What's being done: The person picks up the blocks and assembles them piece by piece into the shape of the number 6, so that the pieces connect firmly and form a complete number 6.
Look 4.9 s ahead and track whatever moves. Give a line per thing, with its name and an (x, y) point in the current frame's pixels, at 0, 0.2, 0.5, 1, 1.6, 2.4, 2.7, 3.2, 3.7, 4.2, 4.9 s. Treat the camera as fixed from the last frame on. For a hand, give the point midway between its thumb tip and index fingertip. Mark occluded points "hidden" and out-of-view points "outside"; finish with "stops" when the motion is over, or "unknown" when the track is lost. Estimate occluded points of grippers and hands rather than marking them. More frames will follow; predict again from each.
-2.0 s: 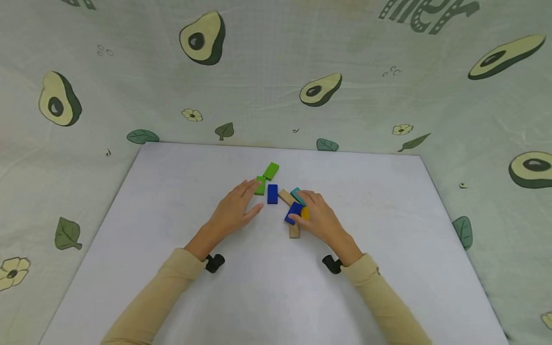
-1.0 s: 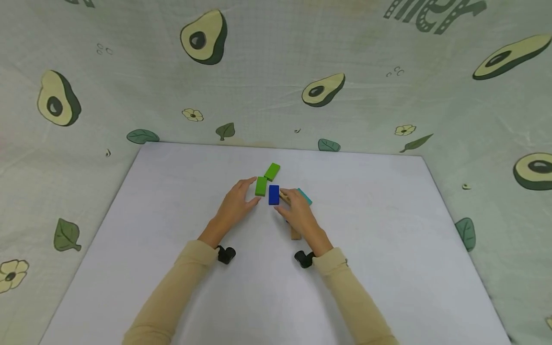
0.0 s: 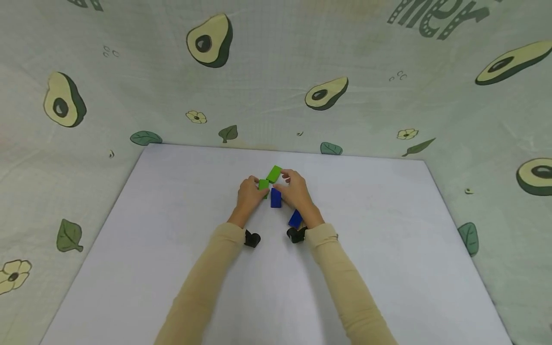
green block: (263, 186) (263, 186) (263, 188) (258, 194) (252, 204) (253, 206) (252, 208) (251, 208) (252, 209) (256, 212) (258, 211)
green block: (274, 173) (275, 174) (274, 174) (274, 173) (273, 174) (274, 176) (272, 178) (268, 182) (267, 188) (269, 195) (269, 197)
left hand: (263, 186) (263, 186) (263, 189) (258, 196) (252, 206) (254, 208) (252, 209) (251, 210) (254, 210) (257, 213) (258, 213)
right hand: (278, 178) (278, 176) (277, 174) (276, 173) (276, 174) (277, 178) (275, 181) (271, 184) (270, 190) (271, 197) (273, 196)

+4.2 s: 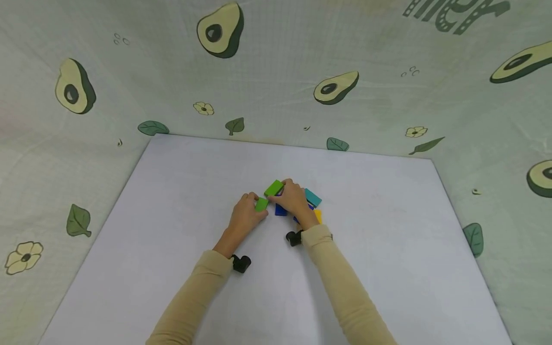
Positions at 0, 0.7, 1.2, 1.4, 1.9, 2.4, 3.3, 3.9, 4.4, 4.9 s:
dark blue block: (280, 207) (280, 207) (280, 207) (280, 207) (280, 207) (280, 207) (280, 207) (281, 196) stops
right hand: (276, 191) (279, 191) (279, 190) (278, 190) (279, 188) (285, 183) (281, 206) (282, 208) stops

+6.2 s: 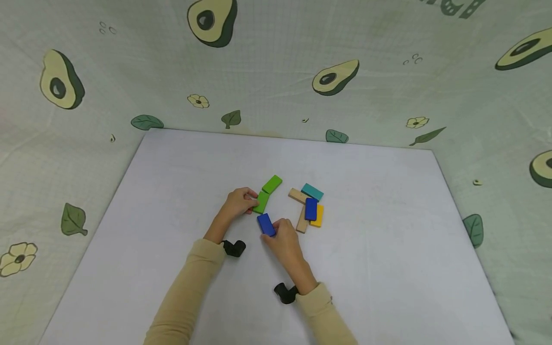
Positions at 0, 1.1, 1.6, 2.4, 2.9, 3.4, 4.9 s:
right hand: (268, 234) (259, 237) (258, 235) (258, 236) (260, 234) (272, 227) (305, 225)

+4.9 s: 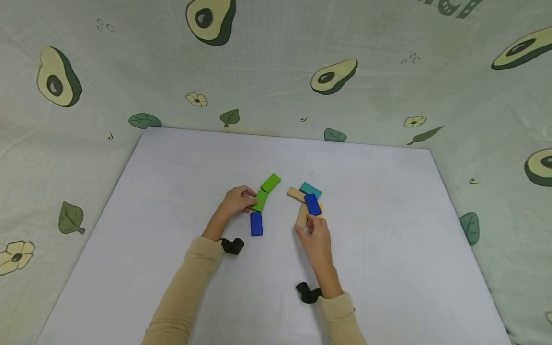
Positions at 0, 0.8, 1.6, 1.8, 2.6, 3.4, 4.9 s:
plain wooden block: (302, 217) (302, 216) (300, 217) (297, 220) (280, 237) (267, 250) (263, 249)
right hand: (303, 223) (302, 226) (303, 229) (301, 233) (287, 250) (275, 260) (268, 262)

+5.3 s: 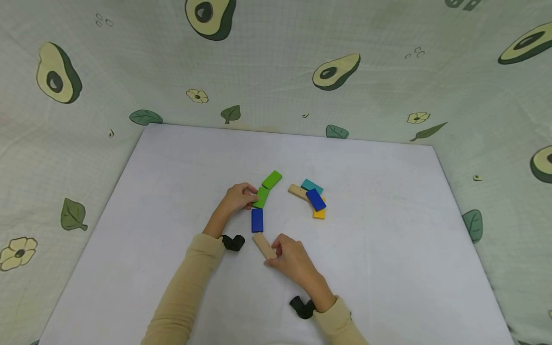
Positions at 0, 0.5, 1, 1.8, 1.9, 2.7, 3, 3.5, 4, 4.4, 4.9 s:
dark blue block: (316, 199) (316, 199) (316, 199) (316, 199) (316, 199) (312, 197) (301, 199) (282, 205) (277, 207) stops
right hand: (269, 259) (297, 225) (321, 201) (321, 206) (321, 206) (318, 204) (308, 204) (288, 209) (283, 210) (281, 208) (280, 207)

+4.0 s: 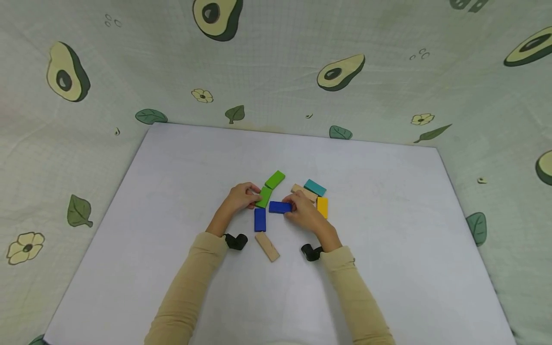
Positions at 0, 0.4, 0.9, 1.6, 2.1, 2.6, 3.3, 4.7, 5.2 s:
right hand: (286, 210) (284, 208) (283, 207) (283, 206) (282, 207) (282, 207) (307, 199) (326, 208) (327, 209)

